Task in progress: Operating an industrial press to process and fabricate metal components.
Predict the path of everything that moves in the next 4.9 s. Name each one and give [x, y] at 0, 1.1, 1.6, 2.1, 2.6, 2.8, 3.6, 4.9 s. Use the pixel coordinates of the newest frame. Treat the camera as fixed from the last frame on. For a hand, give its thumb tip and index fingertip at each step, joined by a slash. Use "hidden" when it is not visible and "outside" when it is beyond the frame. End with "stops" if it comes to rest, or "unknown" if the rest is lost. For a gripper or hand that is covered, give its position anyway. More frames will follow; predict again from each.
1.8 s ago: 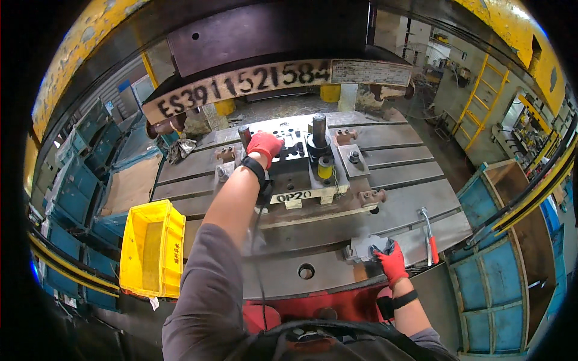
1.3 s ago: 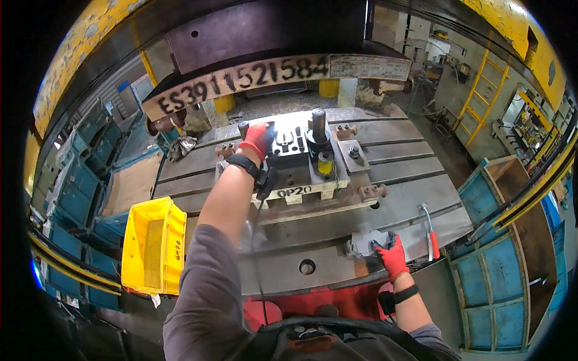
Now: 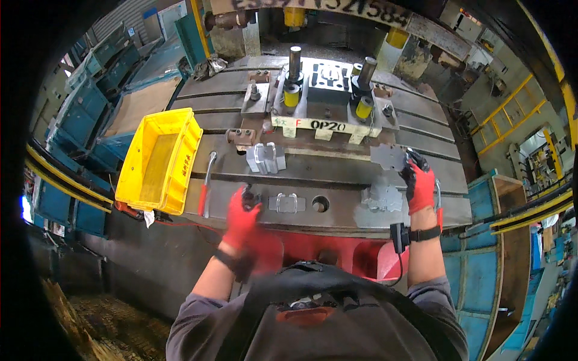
stamped metal plate: [389, 157] [330, 78] [330, 73] [330, 76] [330, 76] [330, 76] hidden [334, 75]
left hand: [258, 205]/[247, 185] [230, 293]/[235, 285] [232, 286]/[235, 282] [237, 252]/[240, 254] [251, 261]/[250, 251] [251, 259]/[249, 249] [252, 256]/[252, 252] [331, 73]/[317, 70]
right hand: [409, 161]/[411, 153] [345, 68]/[354, 68] [335, 75]/[339, 62] [416, 177]/[418, 169] [391, 264]/[388, 266] [390, 262]/[387, 263] [385, 257]/[383, 259] [384, 206]/[399, 198]

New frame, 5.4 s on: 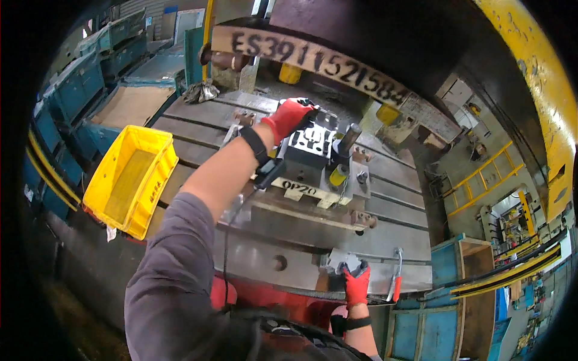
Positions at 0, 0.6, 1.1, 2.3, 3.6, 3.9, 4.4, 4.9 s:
stamped metal plate: [318, 117] [243, 254] stops
stamped metal plate: [343, 262] [343, 258] [343, 254] [314, 134] [307, 132] [307, 132] [307, 132] hidden
left hand: [315, 107]/[314, 114] [224, 249]/[227, 242] [234, 264]/[231, 235] [172, 270]/[177, 272] [200, 284]/[203, 284] [198, 287]/[203, 285] [205, 292]/[206, 284] [208, 289]/[213, 282]
right hand: [343, 267]/[363, 260] [342, 262]/[359, 255] [343, 259]/[359, 253] [331, 131]/[333, 127] [381, 309]/[384, 309] [346, 310]/[344, 309] [341, 310]/[341, 308] [339, 305]/[339, 302]

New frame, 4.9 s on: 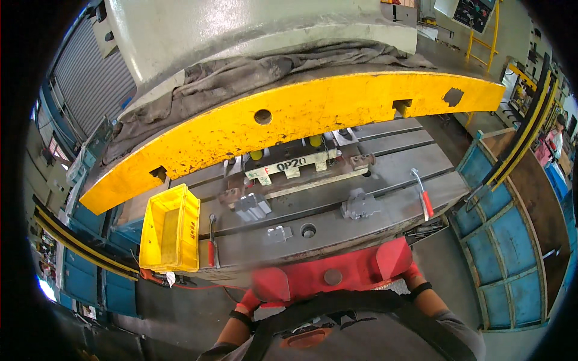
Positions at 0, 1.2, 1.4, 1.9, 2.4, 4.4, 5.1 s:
stamped metal plate: hidden [283, 123] [289, 124] [280, 118] [278, 234] stops
stamped metal plate: [360, 206] [363, 205] [364, 205] [363, 206] [362, 205] [289, 117] [280, 123]
left hand: [269, 286]/[272, 279] [277, 119]/[262, 119] [283, 122]/[273, 125] [267, 113]/[271, 113] [263, 235]/[263, 230] [244, 307]/[247, 309] [245, 304]/[247, 308]
right hand: [392, 252]/[393, 250] [366, 209]/[381, 198] [367, 212]/[382, 200] [368, 210]/[382, 199] [370, 204]/[381, 194] [298, 107]/[306, 104] [289, 120]/[294, 107]

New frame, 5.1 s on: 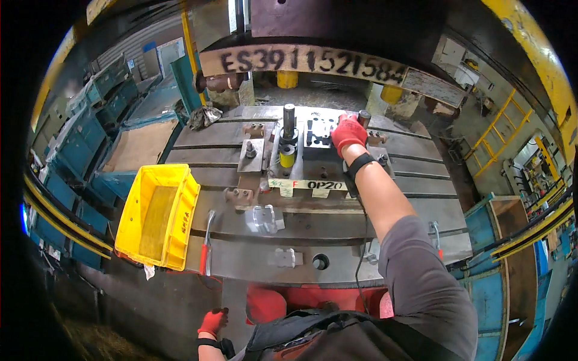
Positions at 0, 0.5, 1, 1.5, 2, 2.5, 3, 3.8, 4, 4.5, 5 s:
stamped metal plate: [323, 130] [322, 131] [325, 132] [325, 132] [325, 132] [325, 132] [325, 132] [325, 132] [326, 131] [321, 113] [288, 252]
left hand: [225, 310]/[225, 313] [226, 307]/[227, 309] [233, 309]/[236, 310] [253, 310]/[253, 304] [250, 308]/[249, 302] [248, 306]/[249, 299] [250, 308]/[251, 303] [310, 156]/[302, 154] [323, 126]/[305, 121] [324, 103]/[323, 109] [268, 247]/[275, 242]
right hand: [334, 130]/[344, 117] [318, 142]/[333, 126] [361, 184]/[370, 166] [403, 301]/[402, 301] [385, 299]/[383, 296] [390, 299]/[389, 295] [389, 301]/[390, 297] [382, 255]/[398, 244] [382, 256]/[398, 246] [381, 257]/[397, 246] [385, 254]/[398, 244]

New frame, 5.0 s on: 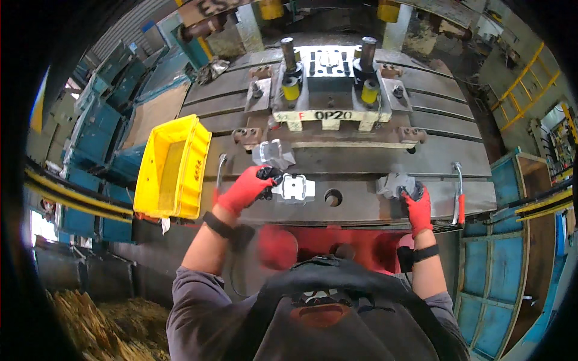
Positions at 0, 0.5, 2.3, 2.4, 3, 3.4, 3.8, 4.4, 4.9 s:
left hand: [273, 183]/[280, 178] [287, 193]/[278, 169] [355, 196]/[358, 187] [368, 194]/[365, 184] [375, 167]/[389, 159] [387, 176]/[404, 165] [382, 193]/[392, 180] [374, 182]/[369, 172] [372, 172]/[369, 159]
right hand: [403, 193]/[416, 182] [406, 185]/[421, 177] [338, 246]/[331, 235] [344, 254]/[337, 246] [347, 261]/[339, 260] [347, 255]/[337, 247] [339, 240]/[332, 227] [324, 240]/[346, 204] [350, 231]/[401, 192]

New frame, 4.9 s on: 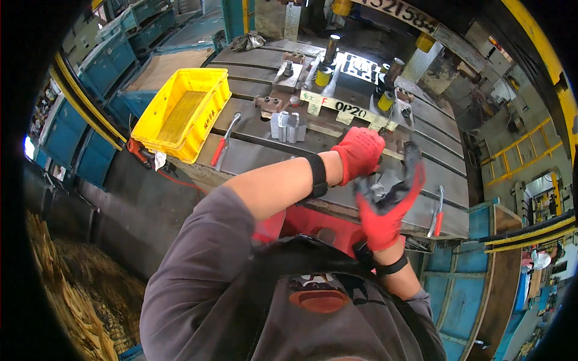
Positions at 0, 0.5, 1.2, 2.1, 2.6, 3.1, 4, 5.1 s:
left hand: [375, 161]/[375, 149] [382, 204]/[398, 182] [405, 214]/[431, 204] [372, 221]/[394, 219] [383, 223]/[402, 221] [378, 239]/[394, 234] [385, 231]/[408, 230] [363, 226]/[389, 209]
right hand: [361, 185]/[412, 156] [429, 141]/[431, 137] [375, 135]/[378, 128] [400, 128]/[384, 126] [416, 126]/[405, 116] [411, 128]/[398, 117] [374, 140]/[390, 129] [399, 136]/[398, 135]

